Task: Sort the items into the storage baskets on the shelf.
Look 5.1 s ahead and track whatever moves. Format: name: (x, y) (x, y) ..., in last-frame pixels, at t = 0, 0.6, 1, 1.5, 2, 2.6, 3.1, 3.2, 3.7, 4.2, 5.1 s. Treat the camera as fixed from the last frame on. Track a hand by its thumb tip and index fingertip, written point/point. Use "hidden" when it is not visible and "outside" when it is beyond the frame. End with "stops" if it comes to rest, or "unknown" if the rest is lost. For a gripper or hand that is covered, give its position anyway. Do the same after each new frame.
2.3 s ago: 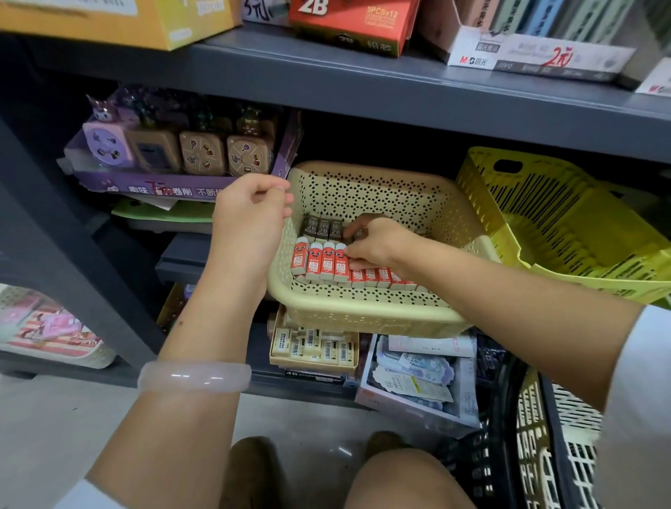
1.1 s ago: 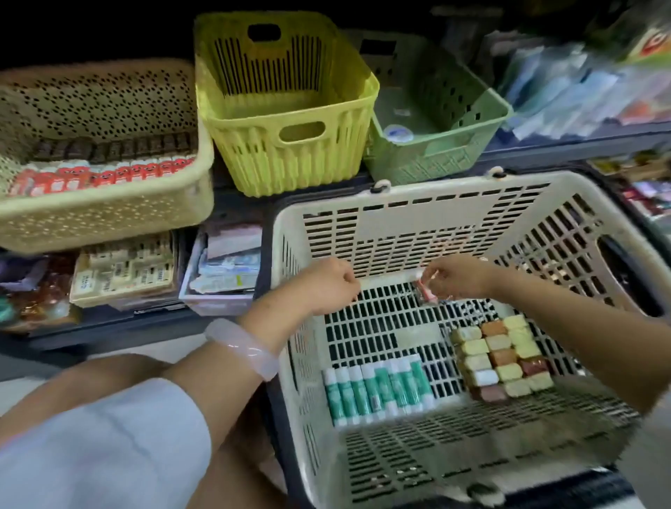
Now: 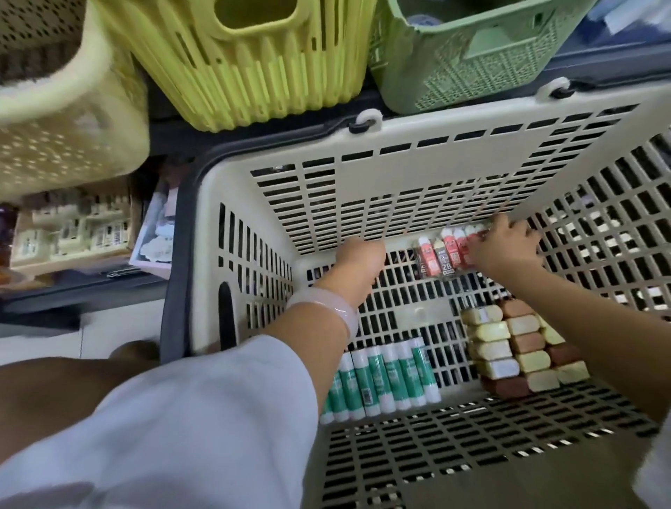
red-sleeved white eraser: hidden (394, 273) (386, 272) (385, 270) (363, 216) outside outside outside outside outside outside
red-sleeved white eraser: hidden hidden (343, 257) (339, 254) (329, 197) outside outside outside outside outside outside
dark 2B eraser: hidden (420, 269) (411, 271) (410, 270) (375, 244) outside outside outside outside outside outside
left hand: (375, 247)/(373, 249) (376, 263)/(355, 264) (368, 265)/(354, 264) (380, 265)/(357, 264) (387, 220)/(380, 209) outside outside outside outside outside outside
right hand: (477, 237)/(501, 221) (410, 249)/(418, 234) (405, 253)/(410, 237) (403, 255)/(408, 242) (352, 184)/(334, 222) outside outside outside outside outside outside

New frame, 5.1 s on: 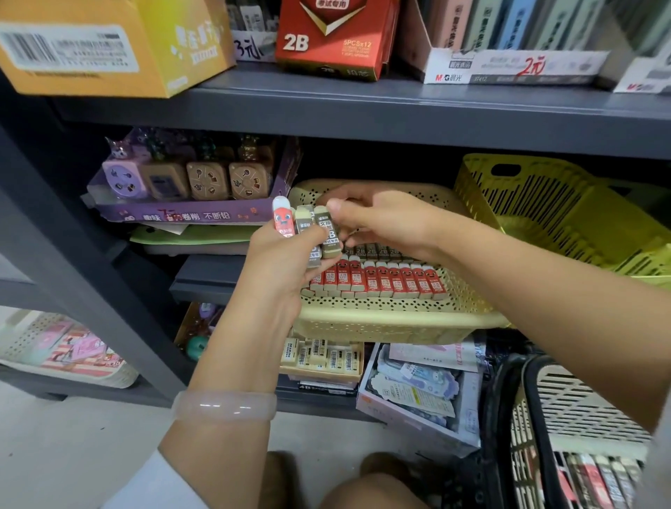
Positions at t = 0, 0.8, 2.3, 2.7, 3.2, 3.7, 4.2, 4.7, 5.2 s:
red-sleeved white eraser: (283, 217) (270, 211) (264, 209) (270, 217) (282, 216) (282, 216) (289, 219) (298, 213) (303, 219)
dark 2B eraser: (327, 231) (362, 235) (358, 241) stops
dark 2B eraser: (309, 233) (306, 211) (370, 238) stops
dark 2B eraser: hidden (290, 214) (293, 240) (308, 237) (377, 233) (378, 238) (380, 241) stops
dark 2B eraser: hidden hidden hidden hidden (306, 233) (306, 235) (314, 229) (393, 238) (390, 239)
left hand: (325, 232)/(323, 218) (313, 211)/(302, 206) (289, 197)/(296, 208) (289, 196)/(310, 210) (306, 211)/(312, 215) (303, 214)/(309, 214) (316, 219)/(316, 221) (317, 214)/(324, 218) (314, 217)/(321, 218)
right hand: (325, 207)/(320, 208) (355, 212)/(352, 215) (362, 232)/(356, 221) (297, 214)/(297, 219) (367, 220)/(367, 226) (356, 257)/(352, 227) (307, 212)/(309, 220) (376, 228)/(376, 229) (370, 259)/(364, 227)

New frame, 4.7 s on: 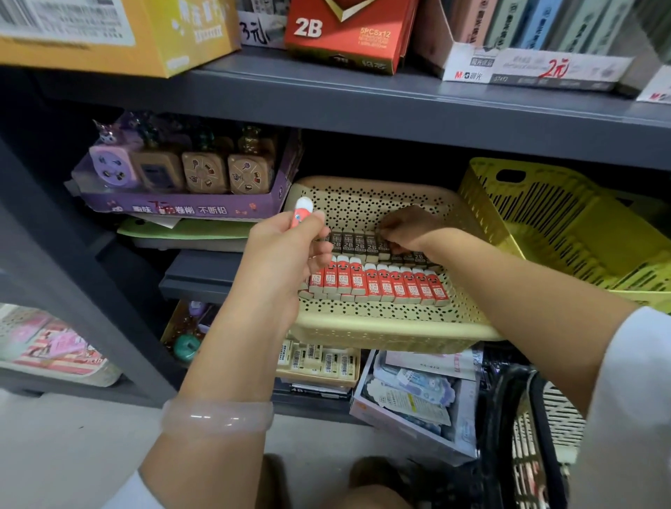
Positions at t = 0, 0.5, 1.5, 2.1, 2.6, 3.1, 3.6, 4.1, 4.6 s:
red-sleeved white eraser: (302, 212) (306, 218) (371, 274) (370, 278) (375, 277) stops
red-sleeved white eraser: hidden hidden hidden hidden hidden (543, 489) (543, 489) (543, 489) (534, 476)
left hand: (321, 213)/(329, 218) (318, 217)/(326, 218) (323, 223)/(333, 214) (326, 226)/(340, 217) (339, 225)/(360, 214) (611, 405)/(652, 420) (611, 471)/(570, 440) (545, 492)/(501, 476) (565, 483)/(524, 483)
right hand: (378, 230)/(377, 231) (371, 262)/(365, 228) (368, 263)/(373, 261) (365, 301)/(359, 261) (371, 277)/(367, 250) (604, 406)/(581, 405) (606, 471)/(605, 458) (595, 477)/(611, 464) (585, 485)/(582, 474)

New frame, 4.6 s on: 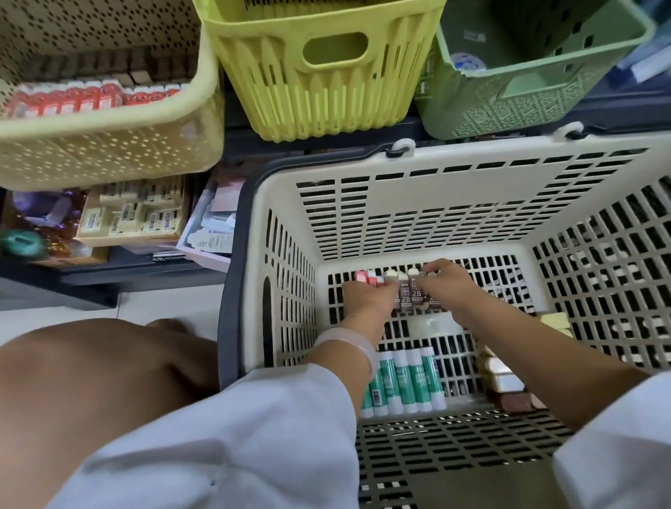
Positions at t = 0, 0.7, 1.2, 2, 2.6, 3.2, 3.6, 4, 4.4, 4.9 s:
red-sleeved white eraser: hidden (386, 305) (389, 304) (351, 182) outside outside outside outside outside outside
red-sleeved white eraser: hidden hidden hidden (327, 154) outside outside outside outside outside outside
red-sleeved white eraser: (361, 278) (367, 280) (361, 281) (290, 150) outside outside outside outside outside outside
dark 2B eraser: (430, 289) (432, 295) (420, 286) (395, 132) outside (166, 44) (180, 61) (128, 44) stops
dark 2B eraser: hidden hidden hidden hidden hidden outside outside outside (198, 48) (60, 20)
dark 2B eraser: hidden hidden hidden (368, 143) outside outside outside outside outside outside
left hand: (394, 278)/(368, 287) (407, 288)/(389, 293) (407, 290)/(395, 292) (382, 139)/(372, 129) outside outside outside outside outside outside
right hand: (414, 276)/(419, 270) (416, 275)/(412, 273) (408, 287)/(405, 263) (391, 128)/(380, 95) outside (150, 2)/(178, 13) (163, 31)/(185, 34) outside (179, 28)/(200, 24) outside

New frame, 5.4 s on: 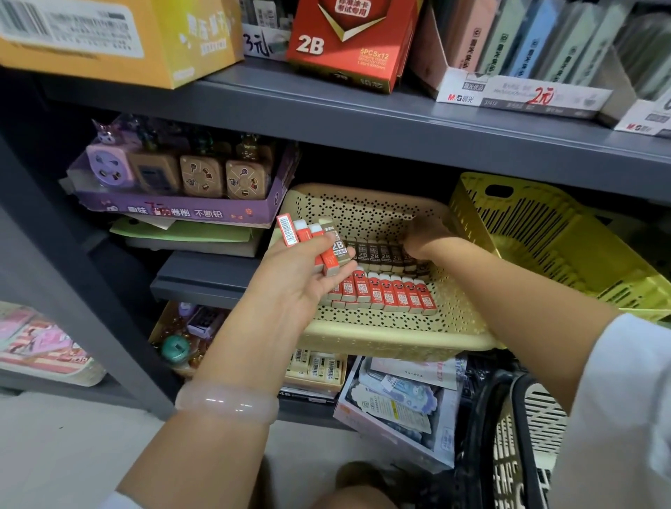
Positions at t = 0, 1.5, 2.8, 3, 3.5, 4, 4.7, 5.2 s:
red-sleeved white eraser: (326, 252) (339, 250) (374, 286) (380, 286) stops
red-sleeved white eraser: (307, 238) (328, 249) (332, 248) (337, 249) (390, 267) (388, 288) stops
red-sleeved white eraser: (287, 230) (309, 228) (315, 229) (320, 231) (324, 227) (348, 228) (377, 249) (413, 283)
left hand: (338, 240)/(330, 234) (340, 242)/(343, 237) (335, 239)/(335, 237) (337, 247)/(334, 240) (337, 236)/(335, 234) (358, 240)/(352, 241) (345, 241)/(334, 226) (334, 242)/(344, 230)
right hand: (415, 233)/(415, 225) (337, 221)/(325, 230) (369, 277)/(369, 271) (348, 228)/(348, 248) (383, 246)/(380, 243) (376, 311)/(381, 284) (381, 242)/(390, 250) (408, 276)/(405, 283)

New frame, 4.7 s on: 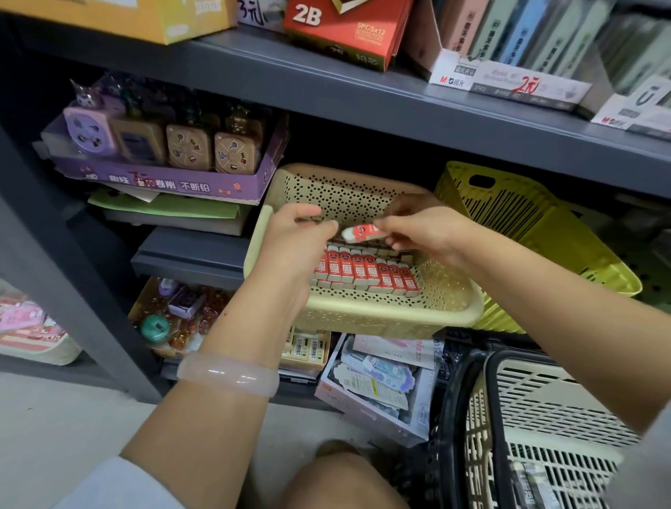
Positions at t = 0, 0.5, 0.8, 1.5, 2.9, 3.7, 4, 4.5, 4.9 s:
red-sleeved white eraser: (364, 232) (397, 267) (397, 271) (374, 270) stops
dark 2B eraser: hidden hidden hidden outside (440, 250) (298, 213) (286, 219) stops
dark 2B eraser: hidden hidden hidden hidden (322, 234) (261, 196) (274, 201) (315, 217) (299, 224)
dark 2B eraser: hidden hidden hidden hidden (300, 228) (238, 188) (247, 190) (254, 201) (267, 184)
dark 2B eraser: hidden hidden hidden hidden (280, 221) (216, 184) (230, 189) (231, 192) (240, 190)
left hand: (334, 220)/(323, 204) (323, 220)/(334, 208) (339, 219)/(357, 208) (588, 461)/(590, 471) (337, 226)/(332, 219) (258, 190)/(265, 193) (273, 200)/(276, 201) (259, 180)/(268, 195) (264, 188)/(276, 203)
right hand: (369, 223)/(377, 231) (393, 259)/(390, 265) (398, 257)/(388, 255) (547, 478)/(552, 453) (400, 199)/(411, 210) (296, 192)/(299, 197) (306, 180)/(298, 190) (312, 193)/(312, 201) (282, 168)/(273, 180)

